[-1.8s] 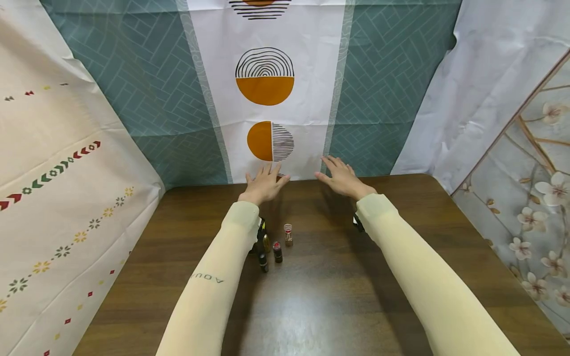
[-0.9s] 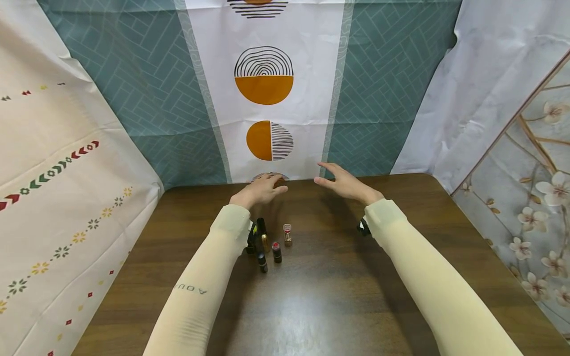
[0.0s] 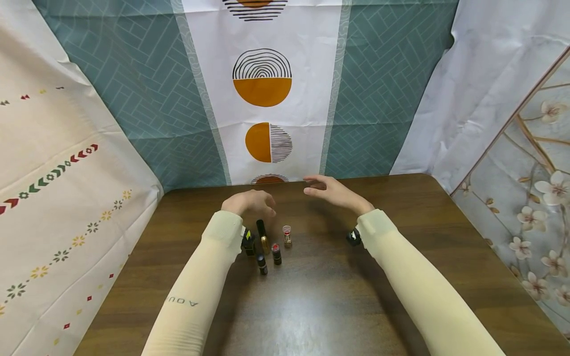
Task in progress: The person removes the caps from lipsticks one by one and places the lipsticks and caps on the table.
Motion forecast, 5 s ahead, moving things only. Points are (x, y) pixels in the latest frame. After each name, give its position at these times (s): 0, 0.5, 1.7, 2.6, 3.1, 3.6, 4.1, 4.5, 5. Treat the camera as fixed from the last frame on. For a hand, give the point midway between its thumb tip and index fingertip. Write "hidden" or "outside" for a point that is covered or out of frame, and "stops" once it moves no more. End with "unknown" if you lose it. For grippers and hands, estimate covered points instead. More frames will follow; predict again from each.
black lipstick cap: (260, 225) (260, 225) (259, 227) (268, 209) (272, 203) (276, 197) (280, 193) (282, 190) (285, 185)
lipstick with black base and gold tube: (263, 233) (263, 233) (262, 234) (273, 216) (277, 207) (284, 202) (289, 195) (292, 191) (293, 186)
left hand: (273, 211) (267, 223) (260, 227) (267, 208) (271, 202) (276, 197) (278, 192) (281, 190) (282, 185)
right hand: (301, 184) (296, 190) (282, 203) (277, 206) (276, 207) (282, 201) (288, 194) (290, 189) (292, 184)

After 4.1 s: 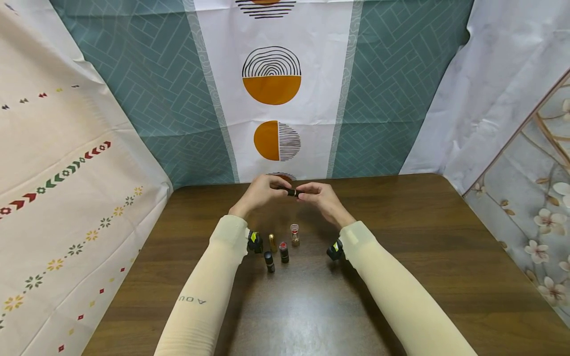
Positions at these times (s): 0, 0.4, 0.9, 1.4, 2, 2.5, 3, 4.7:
black lipstick cap: (289, 192) (290, 189) (293, 183) (294, 182) (294, 181) (295, 182) (295, 182) (275, 175)
lipstick with black base and gold tube: (297, 194) (300, 190) (302, 184) (302, 182) (303, 181) (304, 183) (304, 182) (326, 179)
left hand: (286, 190) (289, 188) (291, 183) (291, 181) (292, 181) (292, 182) (292, 182) (274, 176)
right hand: (296, 192) (298, 188) (300, 182) (302, 180) (302, 179) (302, 181) (302, 180) (327, 178)

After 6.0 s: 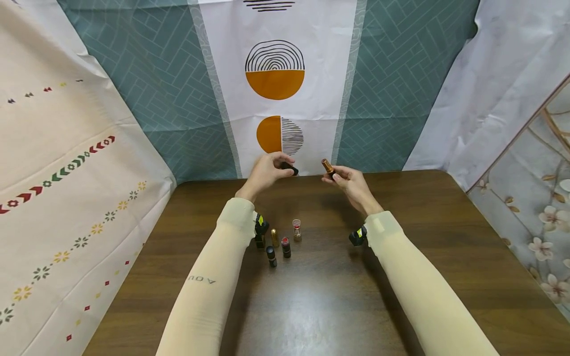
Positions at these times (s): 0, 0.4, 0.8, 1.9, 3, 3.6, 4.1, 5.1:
black lipstick cap: (291, 169) (305, 169) (316, 170) (339, 182) (347, 200) (348, 204) (349, 205) (346, 211)
lipstick with black base and gold tube: (329, 169) (333, 167) (340, 168) (358, 177) (361, 200) (360, 204) stops
left hand: (292, 167) (308, 167) (320, 167) (344, 183) (350, 202) (350, 205) (350, 206) (352, 197)
right hand: (328, 170) (332, 170) (338, 171) (357, 182) (356, 204) (356, 208) (356, 209) (352, 198)

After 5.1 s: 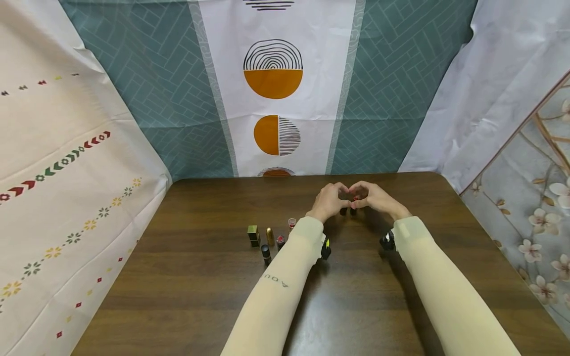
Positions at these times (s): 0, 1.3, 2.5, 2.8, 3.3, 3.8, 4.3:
left hand: (347, 197) (321, 179) (303, 197) (301, 207) (300, 217) (297, 225) (295, 228)
right hand: (348, 198) (336, 175) (316, 197) (314, 203) (312, 210) (309, 217) (305, 222)

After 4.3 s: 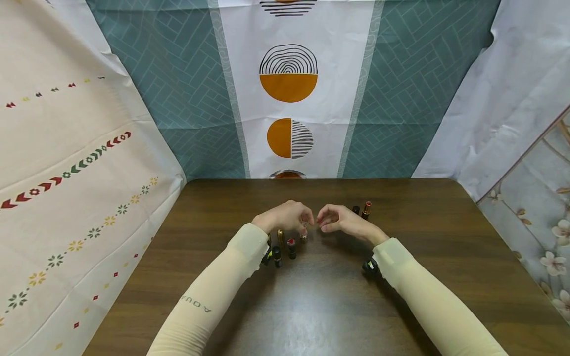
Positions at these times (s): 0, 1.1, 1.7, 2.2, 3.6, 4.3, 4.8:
clear lipstick cap: (303, 229) (307, 221) (311, 213) (312, 203) (316, 189) (312, 186) (314, 184)
gold lipstick with pink tip: (303, 237) (309, 229) (315, 218) (317, 206) (326, 190) (328, 189) (331, 185)
left hand: (307, 230) (307, 220) (309, 211) (310, 203) (311, 189) (307, 185) (309, 184)
right hand: (317, 225) (309, 230) (313, 218) (317, 205) (325, 189) (331, 188) (333, 187)

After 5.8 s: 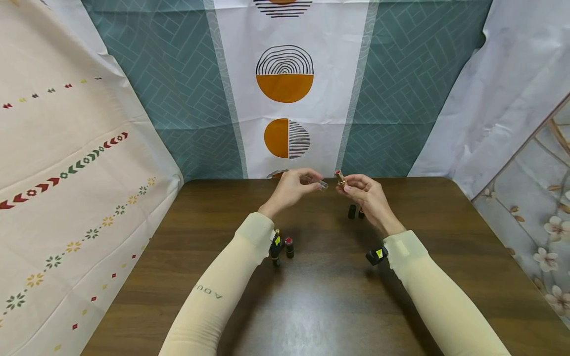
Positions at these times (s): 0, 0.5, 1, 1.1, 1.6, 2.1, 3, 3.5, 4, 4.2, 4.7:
clear lipstick cap: (323, 184) (335, 185) (342, 189) (344, 191) (350, 197) (353, 208) (356, 218) stops
gold lipstick with pink tip: (341, 179) (351, 178) (360, 178) (362, 180) (370, 191) (371, 206) (368, 220) stops
left hand: (320, 183) (329, 181) (341, 183) (343, 184) (352, 192) (353, 204) (358, 218) stops
right hand: (342, 183) (348, 179) (358, 182) (360, 184) (366, 195) (369, 210) (366, 223) (365, 225) (365, 224) (365, 224) (368, 221)

